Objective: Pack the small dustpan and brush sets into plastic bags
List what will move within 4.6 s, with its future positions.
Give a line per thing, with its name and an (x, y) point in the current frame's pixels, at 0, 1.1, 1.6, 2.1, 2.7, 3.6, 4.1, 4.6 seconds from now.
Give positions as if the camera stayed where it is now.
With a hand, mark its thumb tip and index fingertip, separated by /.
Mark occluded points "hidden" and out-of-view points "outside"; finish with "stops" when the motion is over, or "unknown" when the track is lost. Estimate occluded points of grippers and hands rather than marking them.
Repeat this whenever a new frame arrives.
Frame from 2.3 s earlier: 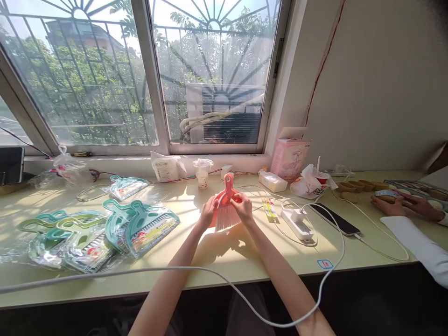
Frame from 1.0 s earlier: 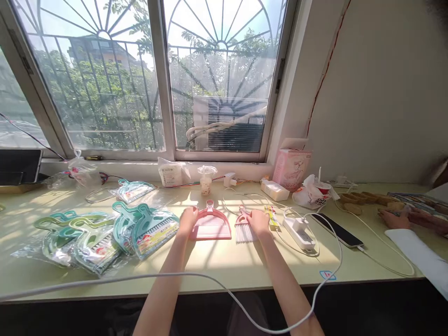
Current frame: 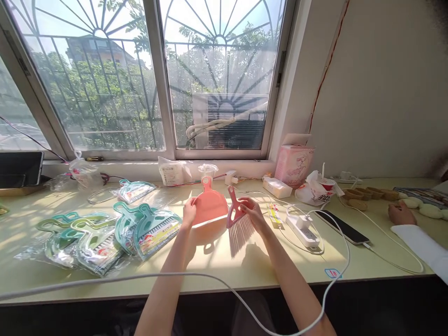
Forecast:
pink dustpan: (209, 205) (233, 218) (231, 216) (209, 204) (213, 208) (221, 208) (218, 205) (223, 204)
pink hand brush: (238, 222) (233, 215) (231, 212) (210, 205) (214, 210) (221, 208) (218, 205) (223, 204)
yellow printed label card: (275, 217) (275, 217) (275, 217) (264, 214) (253, 212) (220, 216) (222, 215) (228, 214)
left hand: (196, 196)/(197, 200) (224, 214)/(229, 207) (226, 214)/(226, 205) (204, 205)/(203, 199) (208, 208)/(206, 203) (214, 196)/(220, 199) (217, 209)/(213, 202) (225, 210)/(219, 199)

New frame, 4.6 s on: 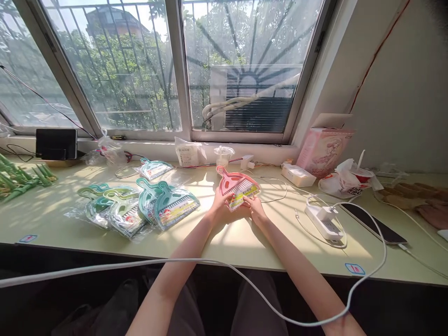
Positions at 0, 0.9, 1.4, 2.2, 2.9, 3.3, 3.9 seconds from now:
pink dustpan: (237, 187) (252, 187) (248, 187) (246, 203) (241, 196) (237, 189) (240, 183)
pink hand brush: (237, 187) (252, 187) (248, 187) (246, 202) (241, 195) (237, 188) (240, 182)
yellow printed label card: (243, 196) (258, 193) (255, 191) (257, 202) (253, 200) (247, 195) (250, 191)
clear plastic bag: hidden (196, 173) (211, 193) (211, 186) (212, 181) (223, 166) (234, 161)
left hand: (239, 193)/(233, 182) (202, 170)/(205, 171) (213, 199)/(211, 199) unknown
right hand: (239, 196)/(244, 193) (254, 191)/(262, 192) (251, 194)/(257, 192) (258, 205)/(259, 199) (252, 201)/(253, 195) (239, 195)/(245, 192) (243, 192)/(247, 192)

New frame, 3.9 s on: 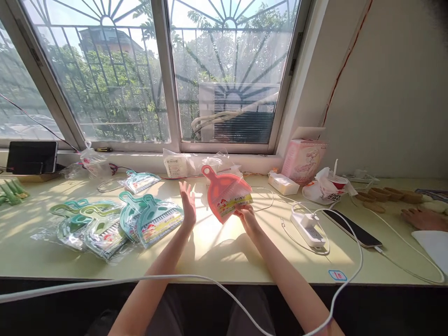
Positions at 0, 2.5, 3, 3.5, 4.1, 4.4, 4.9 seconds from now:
pink dustpan: (227, 194) (237, 188) (232, 191) (232, 190) (234, 192) (235, 192) (230, 196)
pink hand brush: (227, 193) (237, 188) (232, 191) (233, 190) (234, 193) (236, 193) (230, 196)
yellow printed label card: (234, 203) (242, 202) (237, 205) (236, 205) (238, 211) (240, 214) (235, 218)
clear plastic bag: (221, 173) (235, 186) (231, 189) (231, 189) (234, 193) (235, 194) (229, 198)
left hand: (191, 186)/(191, 179) (224, 195)/(227, 182) unknown
right hand: (229, 204)/(234, 203) (238, 199)/(240, 200) (235, 202)/(238, 201) (239, 197)/(240, 199) (246, 194)/(243, 199) (250, 190)/(244, 198) (236, 198)/(237, 203)

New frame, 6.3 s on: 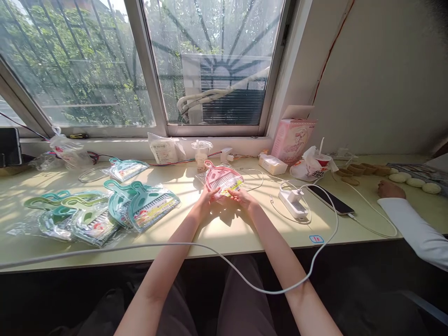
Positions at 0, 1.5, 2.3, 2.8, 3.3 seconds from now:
yellow printed label card: (230, 189) (225, 187) (225, 183) (227, 187) (219, 182)
left hand: (223, 186)/(218, 176) (227, 192)/(223, 179) (224, 190)/(222, 179) (227, 185)/(227, 183) (211, 187)/(212, 183)

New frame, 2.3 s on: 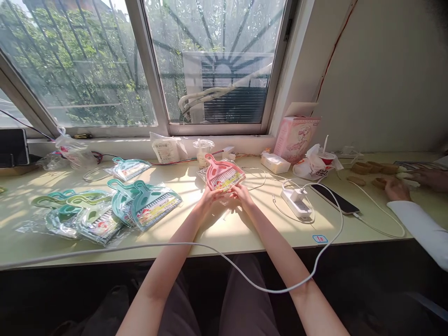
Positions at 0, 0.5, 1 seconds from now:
left hand: (226, 190)/(224, 179) (229, 185)/(229, 183) (213, 187)/(214, 183)

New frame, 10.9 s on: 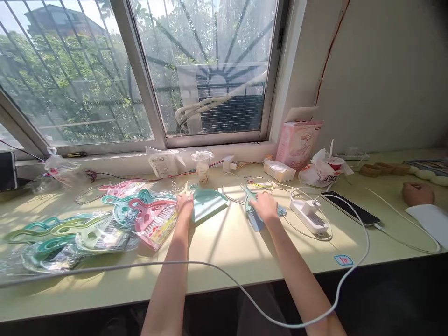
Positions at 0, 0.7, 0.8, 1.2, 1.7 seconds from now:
mint green dustpan: (207, 203) (219, 205) (214, 205) (219, 209) (216, 195)
mint green hand brush: (258, 210) (248, 222) (247, 220) (249, 204) (242, 201)
left hand: (191, 191)/(188, 187) (208, 204)/(214, 195) (206, 203)/(209, 192) (206, 195)/(207, 194) (210, 188)/(211, 188)
right hand: (252, 197)/(253, 198) (248, 206)/(249, 206) (247, 206)/(246, 205) (255, 192)/(253, 192) (243, 186)/(248, 187)

